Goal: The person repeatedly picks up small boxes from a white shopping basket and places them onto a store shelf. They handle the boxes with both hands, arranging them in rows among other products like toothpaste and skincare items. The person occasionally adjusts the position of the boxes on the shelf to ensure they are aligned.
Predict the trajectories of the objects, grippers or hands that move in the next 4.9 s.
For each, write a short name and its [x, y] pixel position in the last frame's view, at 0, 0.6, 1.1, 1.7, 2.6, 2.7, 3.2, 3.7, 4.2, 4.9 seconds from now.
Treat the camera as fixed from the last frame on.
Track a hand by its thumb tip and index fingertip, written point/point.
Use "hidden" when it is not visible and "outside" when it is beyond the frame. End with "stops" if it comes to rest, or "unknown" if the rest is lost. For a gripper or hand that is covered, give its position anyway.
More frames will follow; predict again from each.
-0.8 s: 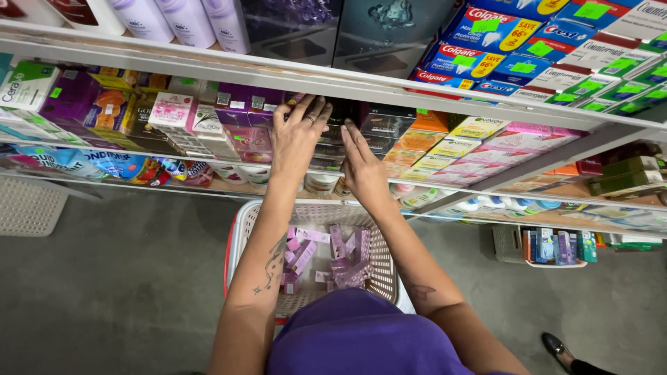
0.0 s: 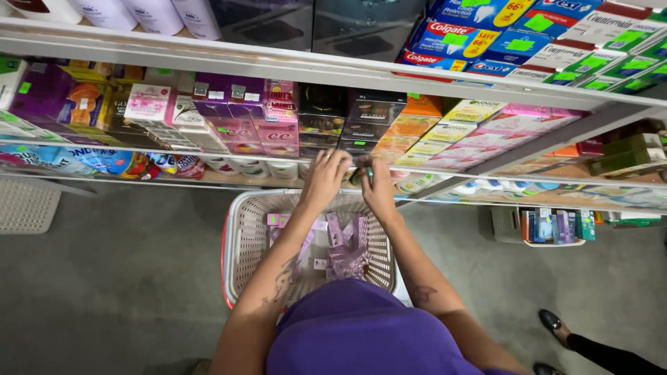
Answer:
purple box with QR code: [212, 94] [212, 94] [212, 94] [212, 94] [212, 94] [213, 86] [227, 85] [231, 92] [247, 88] [252, 93]
purple box with QR code: [247, 97] [247, 97] [247, 97] [247, 97] [247, 97] [246, 89] [255, 88] [266, 92] [273, 91] [285, 95]
left hand: [349, 161]/[346, 160] [347, 158]/[345, 157] [348, 153]/[349, 152] [307, 147]/[312, 148] [178, 94]/[154, 76] [181, 73]/[178, 64] [211, 74]/[203, 66] [235, 96]/[207, 64] [247, 116]/[230, 73] [276, 122]/[263, 78]
right hand: [363, 169]/[363, 161] [366, 171]/[363, 158] [364, 168]/[358, 152] [338, 165]/[328, 149] [290, 130]/[273, 97] [274, 132]/[260, 95] [263, 149]/[268, 96] [285, 137]/[270, 98] [286, 111]/[265, 85] [318, 139]/[305, 114]

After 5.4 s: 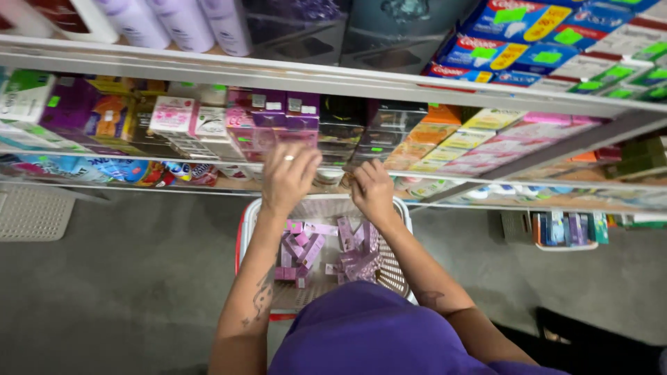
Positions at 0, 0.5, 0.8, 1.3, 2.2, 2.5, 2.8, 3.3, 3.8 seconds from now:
left hand: [317, 154]/[312, 147] [347, 164]/[343, 162] [351, 165]/[348, 164] [321, 157]/[323, 159] [401, 163]/[398, 160] [392, 160]/[393, 156] [388, 158]/[389, 156] [415, 166]/[414, 164] [474, 153]/[476, 140]
right hand: [355, 177]/[347, 164] [385, 168]/[376, 159] [374, 171]/[365, 162] [358, 168]/[349, 156] [419, 160]/[407, 152] [411, 163]/[401, 156] [416, 171]/[405, 161] [458, 174]/[448, 163] [565, 166]/[611, 145]

